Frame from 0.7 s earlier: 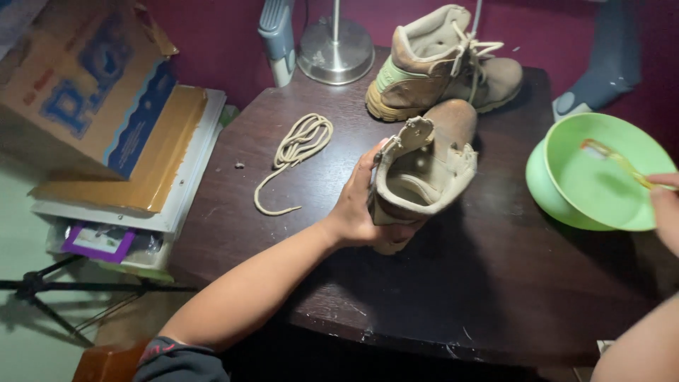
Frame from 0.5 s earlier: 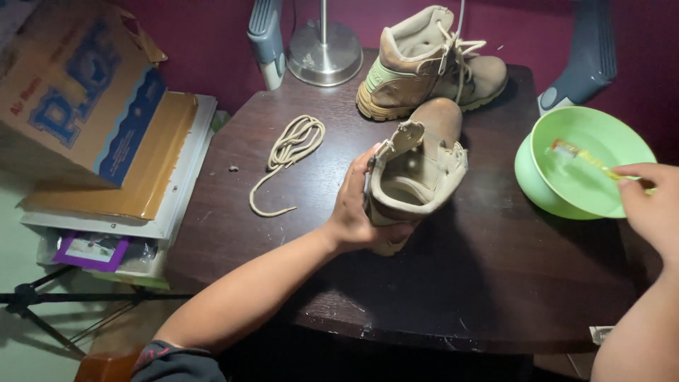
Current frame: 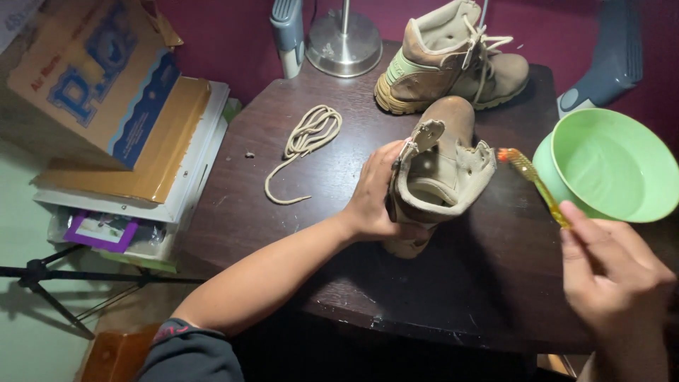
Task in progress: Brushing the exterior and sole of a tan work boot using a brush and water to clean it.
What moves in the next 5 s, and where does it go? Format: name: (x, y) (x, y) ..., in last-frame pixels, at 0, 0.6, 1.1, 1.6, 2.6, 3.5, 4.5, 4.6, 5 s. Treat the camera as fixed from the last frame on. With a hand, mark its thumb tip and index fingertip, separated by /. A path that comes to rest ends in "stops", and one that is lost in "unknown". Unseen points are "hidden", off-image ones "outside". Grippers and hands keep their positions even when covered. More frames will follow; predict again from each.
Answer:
yellow toothbrush: (539, 187) (536, 207) (507, 235) (479, 217) (443, 181) (465, 145) (435, 213) (436, 247) (436, 203)
right hand: (569, 226)/(568, 203) (566, 249)/(559, 227) (552, 279)/(530, 254) (526, 275)/(504, 240) (503, 189)/(472, 182) (504, 186)/(491, 159) (495, 238)/(463, 216) (500, 262)/(465, 245) (482, 227)/(461, 209)

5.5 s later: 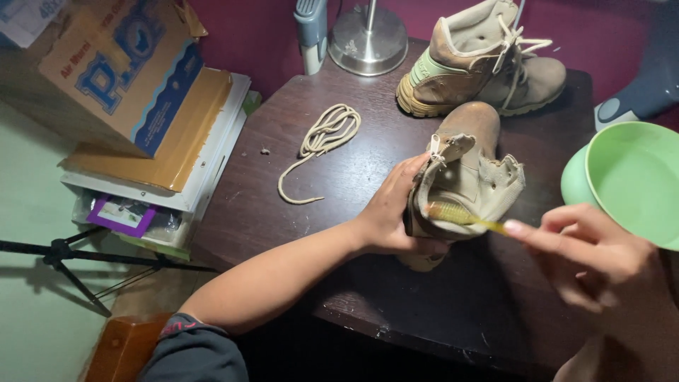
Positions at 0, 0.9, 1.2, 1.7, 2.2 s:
yellow toothbrush: (483, 223) (550, 241) (520, 254) (529, 251) (517, 252)
right hand: (535, 250)/(511, 224) (608, 273)/(586, 246) (603, 288)/(550, 261) (603, 290)/(562, 253) (598, 289)/(555, 254)

